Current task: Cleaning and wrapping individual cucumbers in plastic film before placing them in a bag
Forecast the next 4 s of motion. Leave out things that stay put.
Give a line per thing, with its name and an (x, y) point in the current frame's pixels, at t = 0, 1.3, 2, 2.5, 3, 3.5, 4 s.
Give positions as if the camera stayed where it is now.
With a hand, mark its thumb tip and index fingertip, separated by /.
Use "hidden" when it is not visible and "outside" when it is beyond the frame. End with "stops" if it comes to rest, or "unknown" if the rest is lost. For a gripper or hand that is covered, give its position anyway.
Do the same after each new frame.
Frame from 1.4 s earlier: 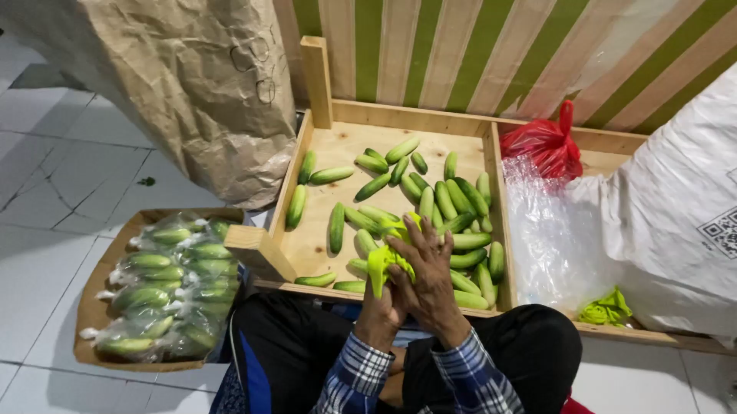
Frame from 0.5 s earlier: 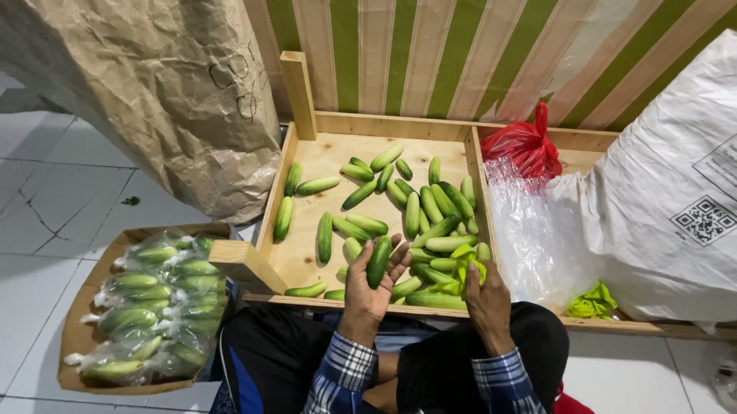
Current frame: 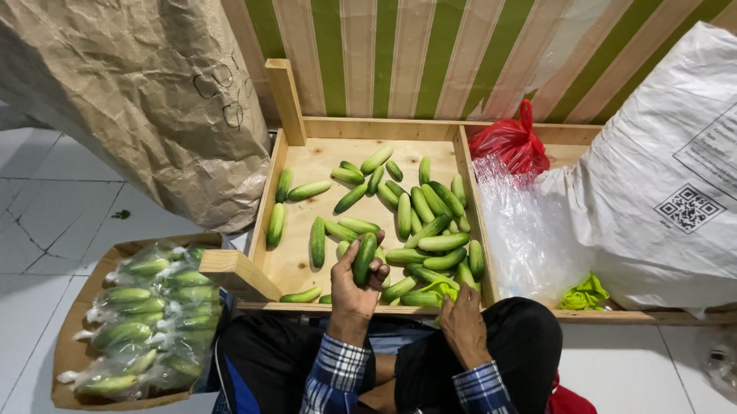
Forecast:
yellow-green wiping cloth: (444, 290) (443, 311) stops
small dark green cucumber: (364, 259) (367, 260) (362, 260) (364, 261) (366, 262) (369, 262) (385, 265)
small clear plastic bag: hidden hidden hidden hidden hidden (533, 239) (463, 228)
left hand: (358, 241)/(365, 237) (360, 244)/(370, 242) (357, 244)/(366, 241) (359, 246)/(368, 242) (360, 245)/(369, 241) (363, 244)/(373, 239) (384, 245)/(390, 241)
right hand: (445, 298)/(459, 284) (514, 246)/(527, 243) (547, 265)/(546, 255) (562, 235)/(557, 233) (572, 195)/(570, 195) (543, 228)/(544, 224) (486, 199)/(487, 198)

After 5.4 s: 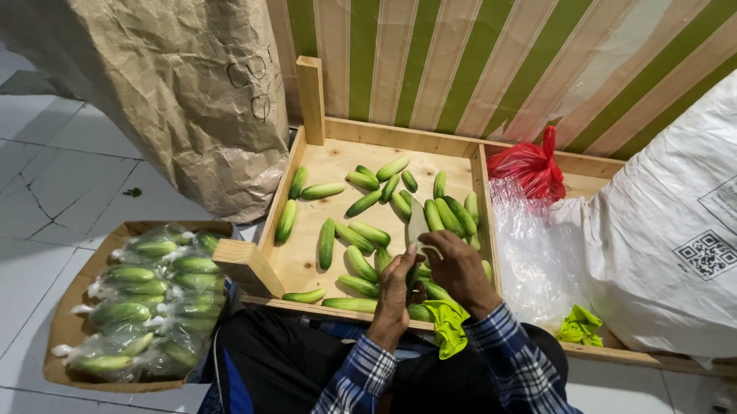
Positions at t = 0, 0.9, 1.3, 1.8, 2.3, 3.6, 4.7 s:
small dark green cucumber: (411, 276) (413, 273) (414, 272) (430, 251) (440, 248) (425, 254) (427, 251)
small clear plastic bag: (417, 230) (406, 246) (395, 243) (376, 243) (410, 240) (409, 268) (415, 252)
left hand: (414, 245)/(423, 259) (401, 241)/(413, 260) (395, 236)/(405, 261) (409, 248)/(401, 275) (392, 253)/(395, 225) (400, 240)/(397, 248) (409, 237)/(407, 240)
right hand: (422, 252)/(417, 242) (393, 269)/(393, 268) (414, 261)/(417, 255) (411, 263)/(418, 243) (421, 256)/(425, 249) (425, 269)/(421, 243) (427, 265)/(420, 239)

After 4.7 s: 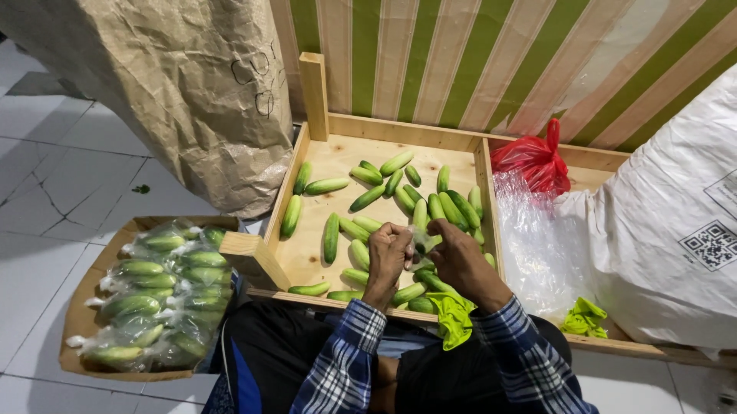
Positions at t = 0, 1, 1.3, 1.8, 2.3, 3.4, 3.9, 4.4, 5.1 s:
small clear plastic bag: (418, 245) (412, 254) (416, 252) (418, 246) (418, 240) (419, 239) (418, 243) (423, 242) (422, 229)
left hand: (412, 230)/(411, 234) (398, 237)/(406, 229) (411, 241)/(409, 229) (410, 224)/(412, 227) (404, 217)/(401, 217) (416, 220)/(413, 224) (413, 213)/(414, 212) (429, 216)/(427, 216) (414, 210)/(430, 201)
right hand: (430, 257)/(423, 232) (429, 251)/(434, 254) (440, 242)/(435, 242) (443, 224)/(444, 213) (438, 218)/(441, 212) (428, 216)/(430, 211) (424, 220)/(434, 200) (432, 219)/(438, 217) (415, 229)/(428, 205)

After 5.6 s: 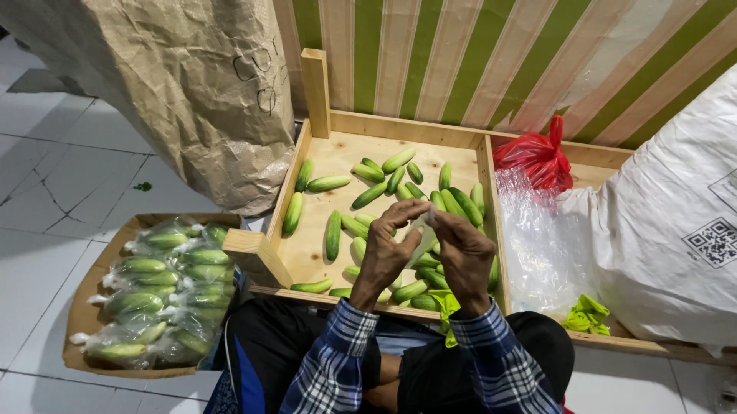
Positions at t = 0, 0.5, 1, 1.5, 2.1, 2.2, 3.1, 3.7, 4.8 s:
small clear plastic bag: (421, 238) (415, 251) (417, 257) (419, 255) (413, 281) (415, 274) (422, 242) (400, 251) hidden
left hand: (422, 231)/(430, 202) (426, 228)/(412, 193) (426, 220)/(445, 233) (419, 217)/(422, 242) (431, 230)/(431, 260) (420, 223)/(432, 249) (399, 227)/(405, 240) (412, 245)/(412, 248) (398, 254)/(398, 227)
right hand: (429, 220)/(427, 211) (424, 229)/(438, 198) (424, 222)/(430, 212) (427, 235)/(430, 213) (433, 233)/(429, 224) (439, 226)/(432, 222) (429, 226)/(435, 218) (420, 268)/(422, 264) (404, 281)/(399, 272)

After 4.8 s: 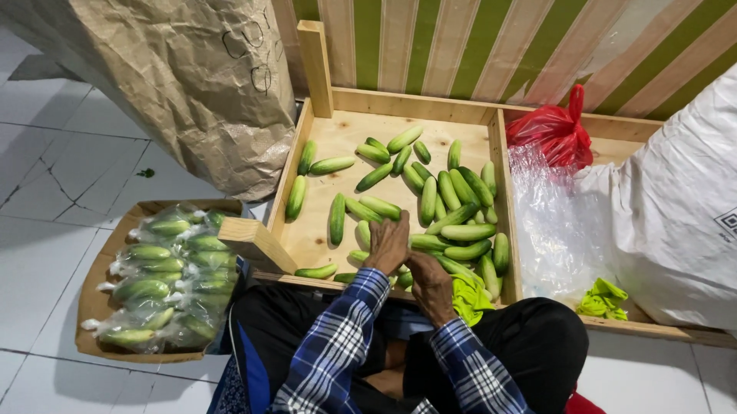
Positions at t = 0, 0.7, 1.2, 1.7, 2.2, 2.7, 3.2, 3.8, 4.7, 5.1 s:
left hand: (403, 239)/(404, 210) (404, 235)/(418, 224) (411, 229)/(408, 225) (414, 228)/(410, 232) (411, 225)/(407, 230) (413, 232)/(415, 231) (416, 232)/(423, 233) (421, 233)/(423, 228) (402, 218)/(405, 222) (410, 227)/(410, 230)
right hand: (409, 266)/(405, 257) (418, 235)/(415, 232) (424, 227)/(423, 223) (423, 229)/(428, 225) (411, 235)/(416, 221) (416, 240)/(420, 226) (423, 235)/(421, 229) (428, 238)/(423, 234) (420, 240)/(428, 222) (419, 249)/(423, 228)

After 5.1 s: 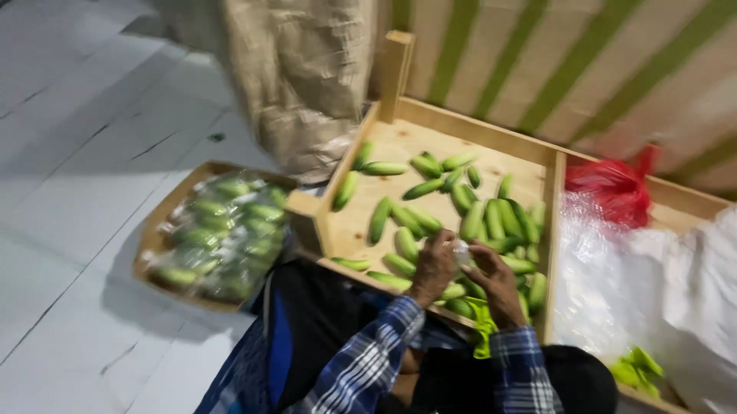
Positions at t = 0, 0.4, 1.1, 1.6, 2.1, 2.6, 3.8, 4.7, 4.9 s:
small dark green cucumber: (455, 270) (451, 267) (285, 223) (220, 237) (213, 238) (214, 244) stops
small clear plastic bag: (463, 258) (450, 250) (261, 216) (198, 237) (196, 236) (201, 239) stops
left hand: (461, 245)/(460, 248) (432, 224)/(434, 224) (197, 192)/(208, 188) (149, 228)/(148, 223) (164, 236)/(159, 233) (157, 239)/(156, 235) (319, 268)/(320, 263) (409, 227)/(414, 217) (410, 228)/(416, 219)
right hand: (464, 268)/(471, 249) (464, 259)/(450, 248) (292, 222)/(299, 206) (216, 228)/(232, 221) (211, 236)/(229, 220) (236, 236)/(245, 220) (334, 263)/(335, 265) (428, 237)/(427, 227) (431, 237)/(426, 225)

